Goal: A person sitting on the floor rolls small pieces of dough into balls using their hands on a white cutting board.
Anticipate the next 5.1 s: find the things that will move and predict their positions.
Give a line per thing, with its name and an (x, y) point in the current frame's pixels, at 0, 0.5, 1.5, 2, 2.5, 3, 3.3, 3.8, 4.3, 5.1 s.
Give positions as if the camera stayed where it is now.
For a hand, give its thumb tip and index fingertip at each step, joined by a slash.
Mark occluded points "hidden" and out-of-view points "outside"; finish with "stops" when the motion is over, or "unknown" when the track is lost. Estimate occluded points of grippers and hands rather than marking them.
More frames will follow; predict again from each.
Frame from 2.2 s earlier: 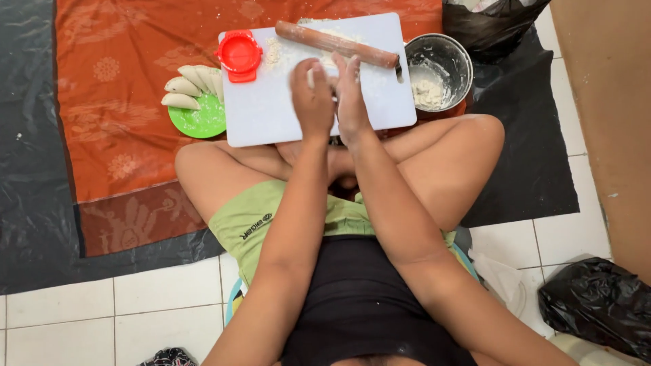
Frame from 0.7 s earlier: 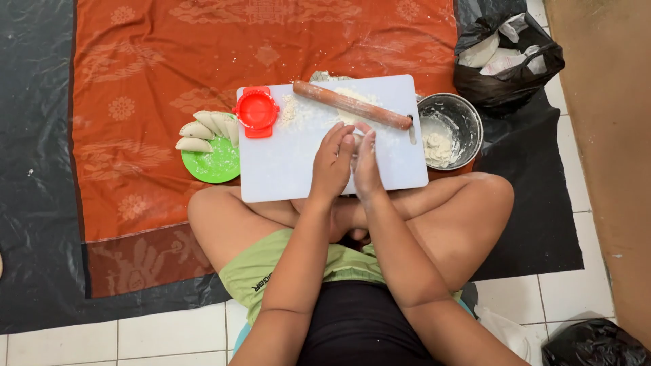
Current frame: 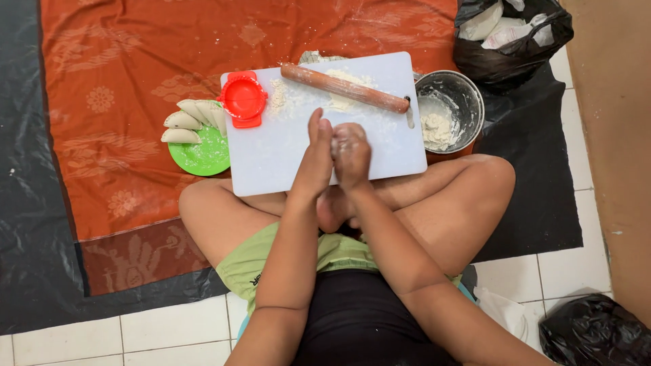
small white dough ball: (340, 146) (347, 137) (370, 144) (310, 144) (343, 149) (359, 138) (355, 140) (357, 139) (350, 148) (352, 153)
left hand: (320, 117)/(315, 111) (347, 122)/(342, 109) (339, 121)/(342, 113) (296, 117)/(313, 130) (322, 113)/(318, 112) (322, 136)/(323, 132) (329, 139)/(330, 127) (336, 136)/(339, 124) (331, 149)/(334, 138) (341, 153)/(335, 149)
right hand: (337, 134)/(328, 137) (377, 117)/(349, 102) (359, 124)/(360, 151) (354, 132)/(332, 123) (348, 136)/(332, 144) (352, 124)/(352, 145) (346, 128)/(351, 145) (345, 128)/(346, 140) (344, 136)/(343, 153) (344, 146)/(345, 152)

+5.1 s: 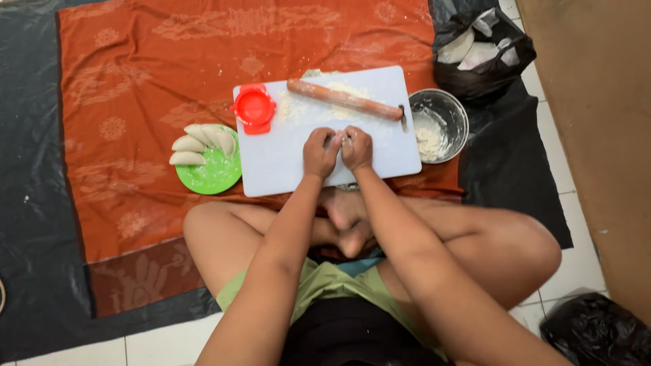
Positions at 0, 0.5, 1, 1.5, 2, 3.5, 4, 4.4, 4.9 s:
left hand: (340, 138)/(334, 138) (334, 131)/(330, 136) (328, 127)/(329, 131) (334, 140)/(332, 142) (334, 128)/(328, 137) (338, 130)/(338, 133) (341, 130)/(338, 132) (331, 127)/(333, 130) (343, 129)/(336, 128)
right hand: (342, 135)/(343, 141) (337, 132)/(340, 140) (337, 128)/(342, 141) (337, 123)/(345, 134) (335, 125)/(341, 132) (346, 124)/(353, 133) (338, 128)/(347, 136) (386, 117)/(391, 113) (411, 112)/(416, 107)

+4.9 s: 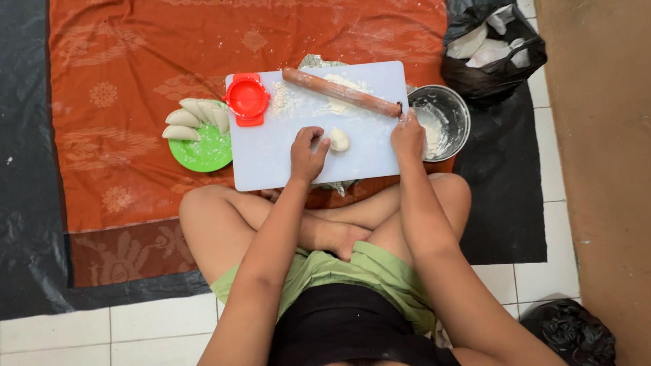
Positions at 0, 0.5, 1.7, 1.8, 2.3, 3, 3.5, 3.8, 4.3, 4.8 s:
small white dough ball: (339, 140) (336, 143) (336, 145) (336, 143) (332, 146) (329, 139) (328, 139) (313, 154) (324, 149) (357, 160)
white cutting board: (319, 126) (321, 131) (327, 146) (325, 146) (325, 140) (327, 133) stops
left hand: (328, 139)/(322, 134) (338, 147)/(327, 133) (347, 147)/(335, 136) (346, 145)/(334, 135) (341, 149)/(328, 137) (336, 138)/(327, 133) (331, 137)/(326, 131) (305, 138)/(319, 146) (303, 124)/(316, 128) (330, 140)/(332, 134)
right hand: (404, 117)/(410, 110) (401, 120)/(406, 116) (348, 60)/(349, 85) (345, 69)/(346, 87) (412, 107)/(430, 109) (408, 107)/(411, 104) (405, 112)/(408, 109) (399, 118)/(404, 112) (333, 145)/(315, 141) (380, 122)/(363, 133)

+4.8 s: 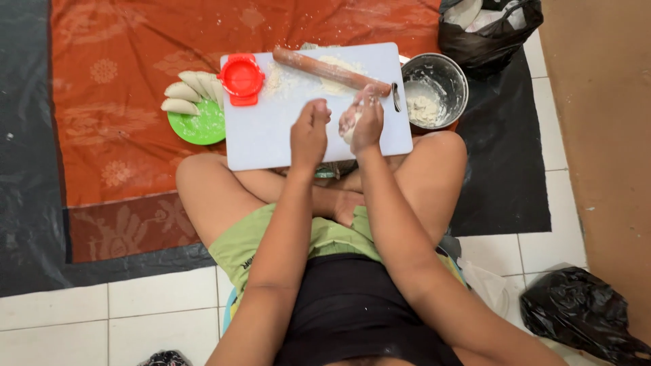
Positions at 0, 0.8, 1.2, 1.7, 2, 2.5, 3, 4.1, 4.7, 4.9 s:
small white dough ball: (351, 129) (328, 132) (356, 118) (301, 101) (325, 120) (351, 123) (296, 116) (357, 125) (344, 121) (343, 120)
left hand: (322, 105)/(326, 101) (310, 94)/(318, 104) (326, 96)/(332, 93) (289, 74)/(306, 98) (313, 88)/(312, 94) (319, 95)/(322, 105) (299, 102)/(305, 110) (302, 118)/(307, 112) (226, 91)/(237, 98) (194, 101)/(198, 107)
right hand: (375, 89)/(357, 102) (332, 124)/(318, 119) (380, 88)/(356, 100) (346, 94)/(327, 86) (330, 110)/(320, 106) (365, 99)/(355, 114) (347, 108)/(318, 98) (357, 109)/(351, 124) (335, 109)/(334, 121) (334, 111)/(334, 121)

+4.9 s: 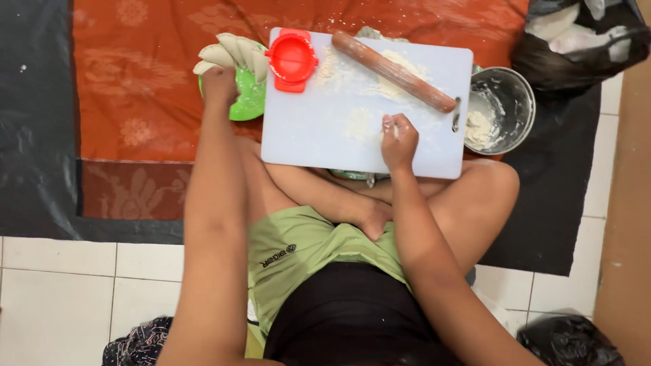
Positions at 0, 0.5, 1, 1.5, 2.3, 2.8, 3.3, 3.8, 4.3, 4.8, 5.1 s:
small white dough ball: (395, 130) (391, 130) (396, 126) (405, 132) (471, 128) (470, 131) (383, 124) (378, 121) (403, 138) (356, 133) (392, 146)
white cutting board: (366, 104) (366, 104) (366, 104) (366, 104) (367, 101) (371, 103) (383, 115) stops
green plate of dumplings: (235, 80) (235, 76) (221, 73) (217, 84) stops
left hand: (229, 70)/(232, 79) (213, 107)/(214, 98) (211, 109)/(214, 119) (300, 96)/(286, 81) (279, 94)/(276, 100) (281, 94)/(277, 100) (381, 118)/(386, 97) (365, 95)/(381, 111) (390, 118)/(394, 109) (338, 101)/(360, 117) (380, 109)/(372, 101)
right hand: (387, 119)/(384, 128) (380, 117)/(381, 127) (384, 114)/(387, 123) (393, 117)/(394, 133) (480, 107)/(470, 118) (466, 111)/(461, 121) (413, 113)/(388, 96) (412, 142)/(390, 110) (414, 122)/(401, 136) (422, 152)/(388, 127) (417, 138)/(386, 133)

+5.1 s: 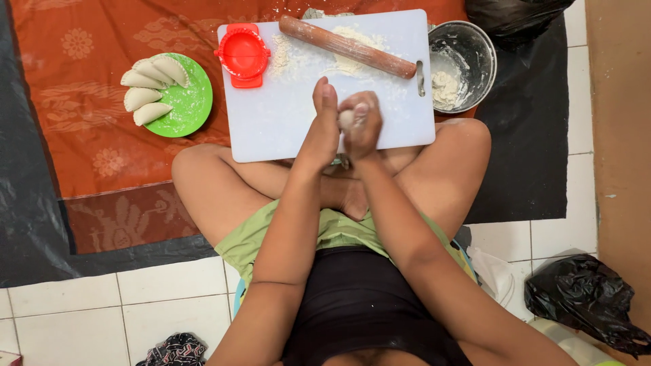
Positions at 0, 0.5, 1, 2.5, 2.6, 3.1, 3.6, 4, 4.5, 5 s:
small white dough ball: (347, 120) (332, 109) (333, 111) (365, 120) (365, 118) (297, 116) (343, 133) (353, 114) (313, 116) (358, 117)
left hand: (323, 84)/(321, 80) (334, 98)/(329, 82) (328, 90)/(322, 92) (339, 92)/(333, 98) (337, 94)/(336, 93) (298, 91)/(306, 107) (332, 89)/(325, 90) (347, 109)/(351, 98) (317, 95)/(322, 105) (342, 99)/(343, 91)
right hand: (367, 106)/(340, 109) (371, 101)/(344, 74) (348, 125)/(322, 109) (351, 101)/(353, 118) (350, 103)/(364, 114) (372, 118)/(332, 92) (354, 116)/(336, 121) (379, 101)/(354, 94) (356, 131)/(332, 100) (364, 97)/(356, 110)

